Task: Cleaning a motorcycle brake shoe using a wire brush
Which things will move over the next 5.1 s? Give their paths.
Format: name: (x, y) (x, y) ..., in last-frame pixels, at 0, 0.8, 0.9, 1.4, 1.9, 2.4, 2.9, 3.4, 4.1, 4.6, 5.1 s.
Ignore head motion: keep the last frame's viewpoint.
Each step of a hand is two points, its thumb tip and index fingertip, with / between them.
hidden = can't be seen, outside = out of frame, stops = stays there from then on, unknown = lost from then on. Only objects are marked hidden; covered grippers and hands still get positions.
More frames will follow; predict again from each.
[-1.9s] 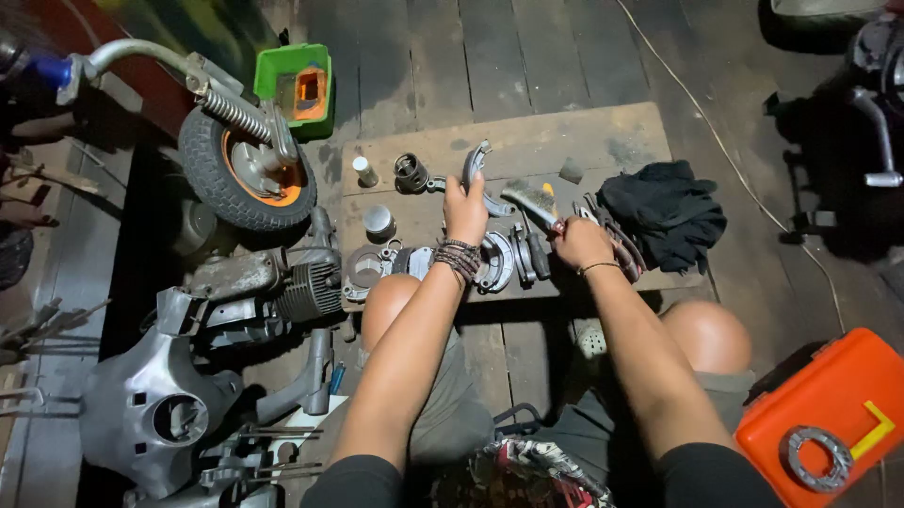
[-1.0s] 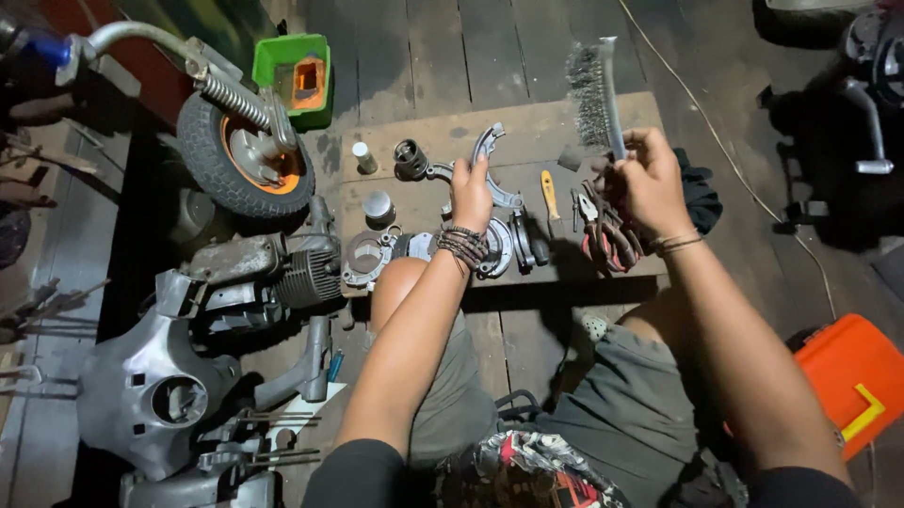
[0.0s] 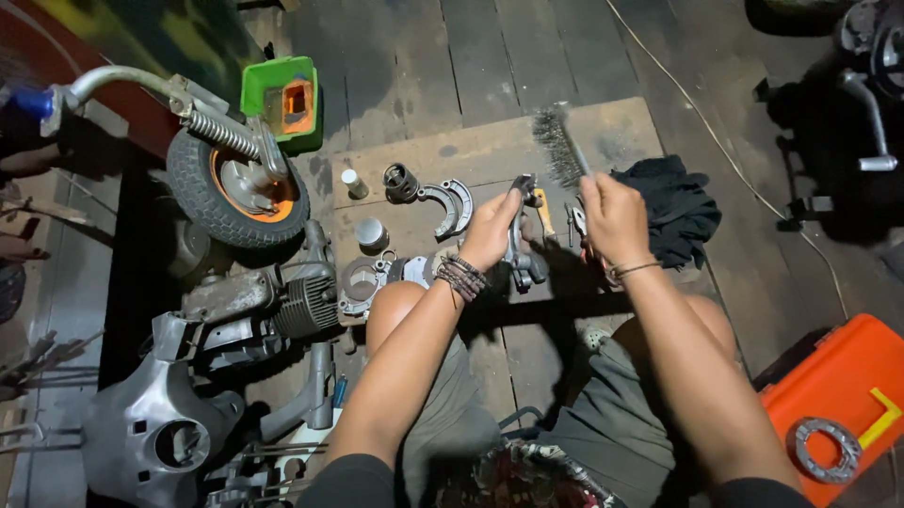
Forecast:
wire brush: (573, 159) (576, 154) (587, 154) (559, 184) (585, 155) (577, 173) (551, 189) (578, 164) (577, 163) (577, 168) (564, 180)
left hand: (518, 191)/(527, 211) (516, 193)/(525, 213) (510, 191)/(518, 213) (523, 202)/(535, 214) (524, 203)/(533, 224) (511, 196)/(521, 214) (510, 193)/(524, 208) (507, 198)/(517, 216) (512, 193)/(521, 214) (503, 190)/(514, 206) (502, 181)/(516, 198)
right hand: (588, 181)/(588, 199) (587, 181)/(593, 193) (598, 176)/(600, 190) (573, 197)/(572, 189) (599, 178)/(601, 172) (592, 191)/(590, 180) (565, 202)/(564, 188) (591, 184)/(591, 171) (592, 183)/(590, 173) (595, 187)/(592, 176) (582, 199)/(578, 180)

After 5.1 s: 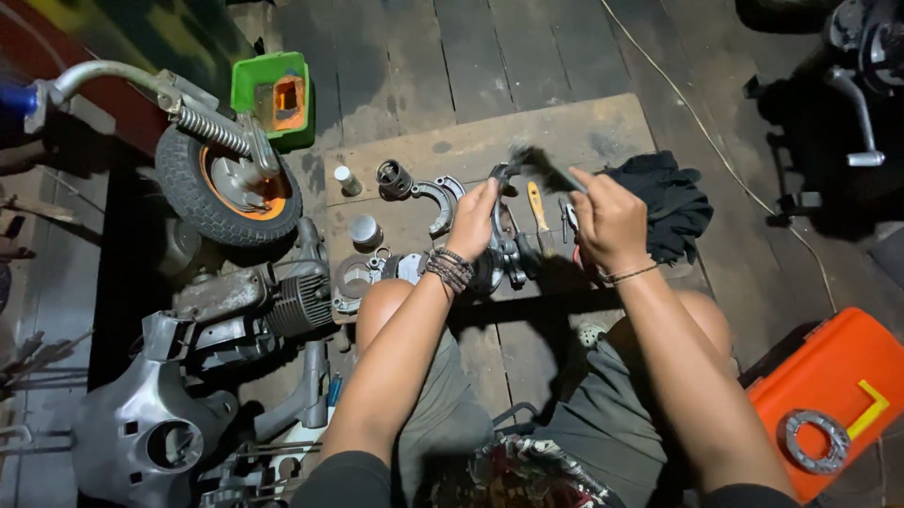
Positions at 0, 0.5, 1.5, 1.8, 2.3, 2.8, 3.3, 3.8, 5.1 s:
wire brush: (557, 175) (559, 176) (568, 164) (566, 165) (567, 173) (564, 164) (561, 166) (562, 175) (573, 163)
right hand: (575, 194)/(571, 175) (572, 190)/(570, 174) (587, 182)/(580, 169) (581, 184)/(581, 173) (583, 190)/(579, 177) (580, 184)/(577, 174) (578, 185)/(573, 169) (576, 190)/(571, 176) (593, 183)/(587, 168)

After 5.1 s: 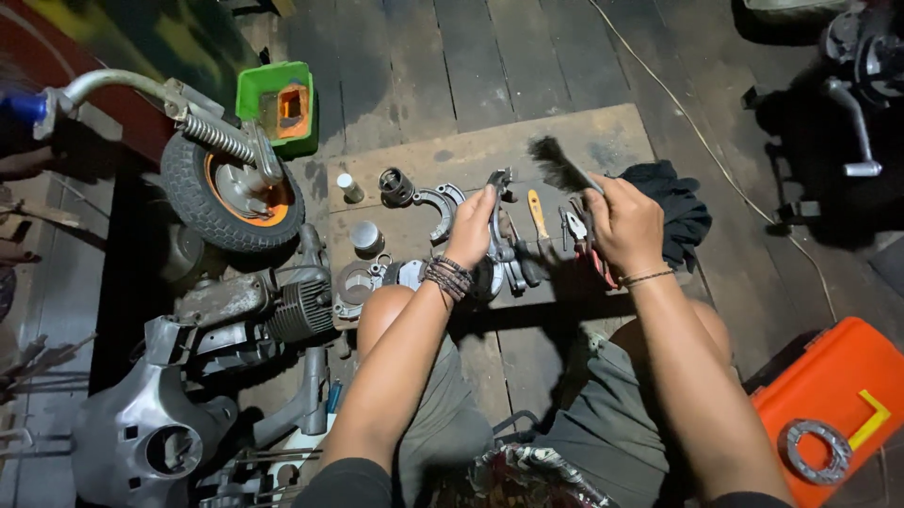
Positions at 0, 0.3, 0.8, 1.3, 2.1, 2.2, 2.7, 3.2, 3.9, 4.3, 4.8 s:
wire brush: (572, 172) (567, 174) (566, 177) (563, 177) (566, 176) (562, 183) (577, 173) (590, 155) (566, 162) (568, 166) (575, 162)
curved metal brake shoe: (494, 209) (496, 208) (492, 207) (494, 207) (492, 206) (491, 206) (506, 213) (520, 231) (514, 224) stops
left hand: (486, 185)/(496, 201) (494, 186)/(506, 205) (488, 186)/(501, 203) (491, 186)/(502, 203) (488, 185)/(500, 199) (487, 184)/(501, 196) (504, 195)/(513, 212) (523, 216)/(534, 226) (516, 208)/(526, 223) (512, 207)/(520, 216) (513, 205)/(526, 211)
right hand: (591, 192)/(586, 177) (585, 192)/(582, 181) (584, 197)/(578, 185) (577, 196)/(576, 185) (583, 196)/(580, 181) (579, 201)/(572, 183) (589, 192)/(599, 158) (602, 181)/(602, 154) (579, 188)/(578, 165) (579, 188)/(575, 165) (589, 185)/(585, 162)

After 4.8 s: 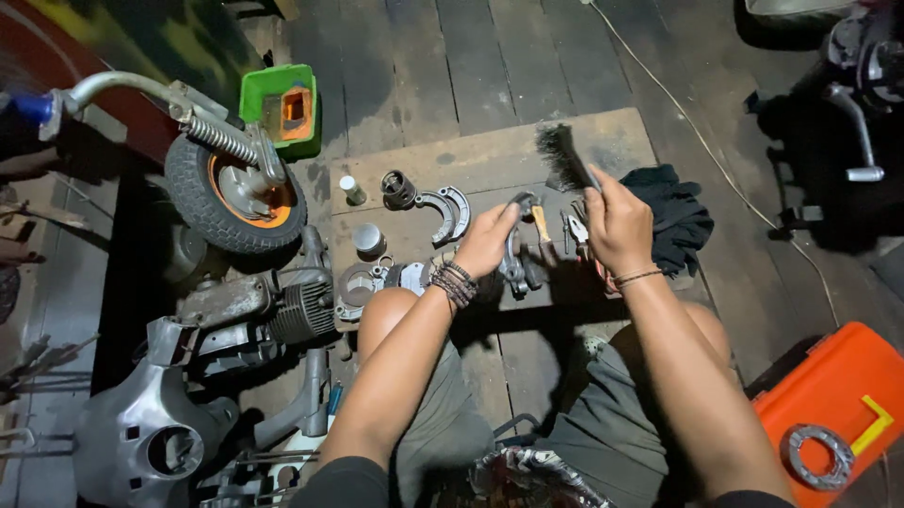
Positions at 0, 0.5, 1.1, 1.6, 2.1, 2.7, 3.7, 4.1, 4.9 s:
wire brush: (578, 168) (563, 187) (575, 165) (565, 179) (551, 189) (574, 169) (563, 174) (561, 176) (566, 168)
left hand: (516, 210)/(529, 216) (496, 197)/(507, 210) (518, 207)/(526, 217) (502, 204)/(512, 215) (509, 210)/(517, 220) (512, 205)/(523, 213) stops
right hand: (592, 190)/(589, 168) (575, 204)/(571, 179) (590, 191)/(587, 174) (581, 200)/(573, 184) (563, 206)/(561, 185) (587, 191)/(584, 174) (576, 197)/(573, 180) (573, 195)/(570, 180) (579, 191)/(581, 169)

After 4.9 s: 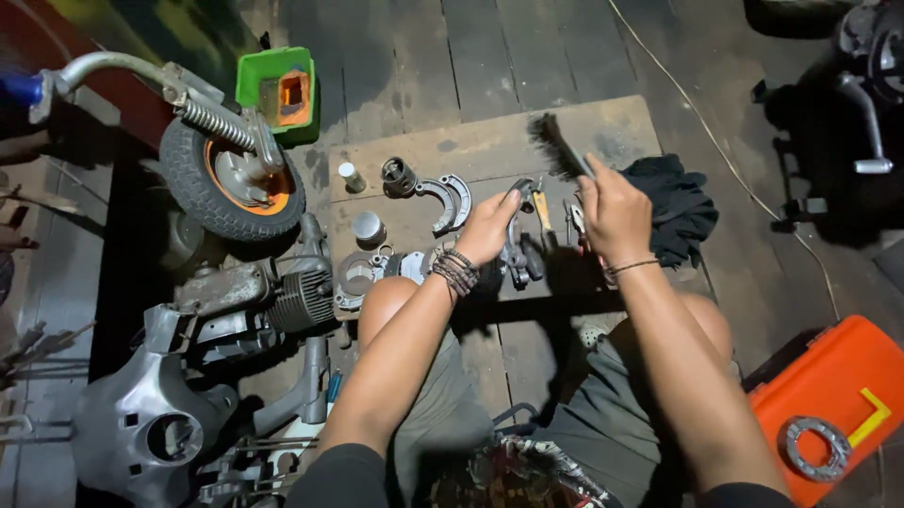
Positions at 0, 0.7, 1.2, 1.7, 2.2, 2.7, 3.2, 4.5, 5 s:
wire brush: (571, 155) (561, 166) (569, 161) (570, 165) (576, 165) (551, 179) (561, 167) (569, 158) (562, 168)
left hand: (517, 192)/(526, 203) (513, 195)/(523, 204) (519, 195)/(527, 205) (506, 188)/(516, 203) (508, 196)/(518, 204) (511, 194)/(521, 203) (511, 198)/(520, 204) (509, 191)/(516, 200) (497, 188)/(509, 203)
right hand: (583, 180)/(586, 157) (574, 187)/(573, 166) (583, 183)/(584, 165) (585, 187)/(584, 168) (589, 183)/(582, 164) (566, 196)/(563, 175) (573, 187)/(570, 172) (581, 182)/(580, 171) (574, 187)/(570, 169)

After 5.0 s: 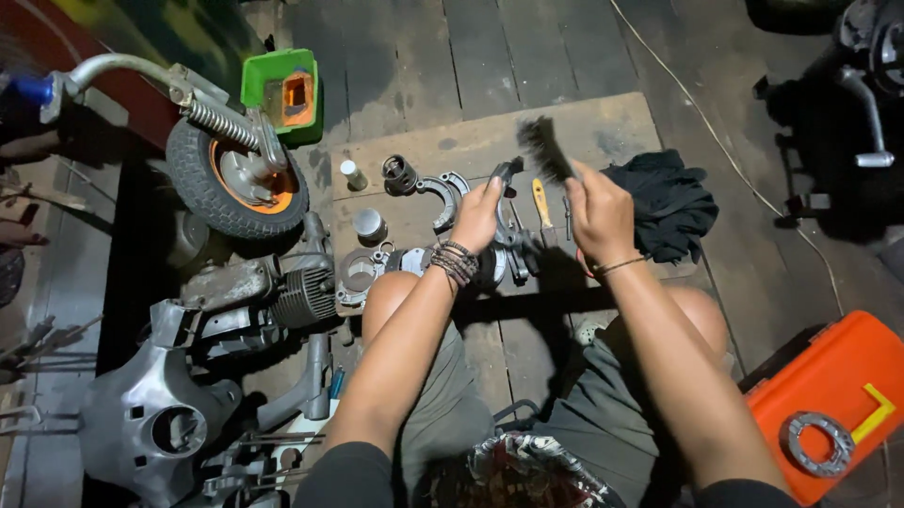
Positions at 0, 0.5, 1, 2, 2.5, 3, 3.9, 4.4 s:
wire brush: (558, 161) (555, 168) (565, 148) (588, 139) (568, 149) (584, 141) (593, 143) (581, 147)
curved metal brake shoe: (499, 198) (511, 204) (516, 214) (486, 184) (502, 186) (500, 182) (506, 183) (511, 187)
left hand: (495, 182)/(507, 197) (512, 187)/(523, 194) (521, 191)/(528, 200) (489, 170)/(491, 181) (510, 180)/(500, 189) (509, 179)/(494, 184) (512, 192)/(500, 172) (505, 201)/(504, 178)
right hand: (570, 179)/(566, 162) (565, 183)/(561, 165) (578, 172)/(576, 159) (593, 175)/(596, 135) (577, 181)/(592, 130) (587, 176)/(594, 138) (600, 172)/(593, 154) (587, 175)/(585, 160)

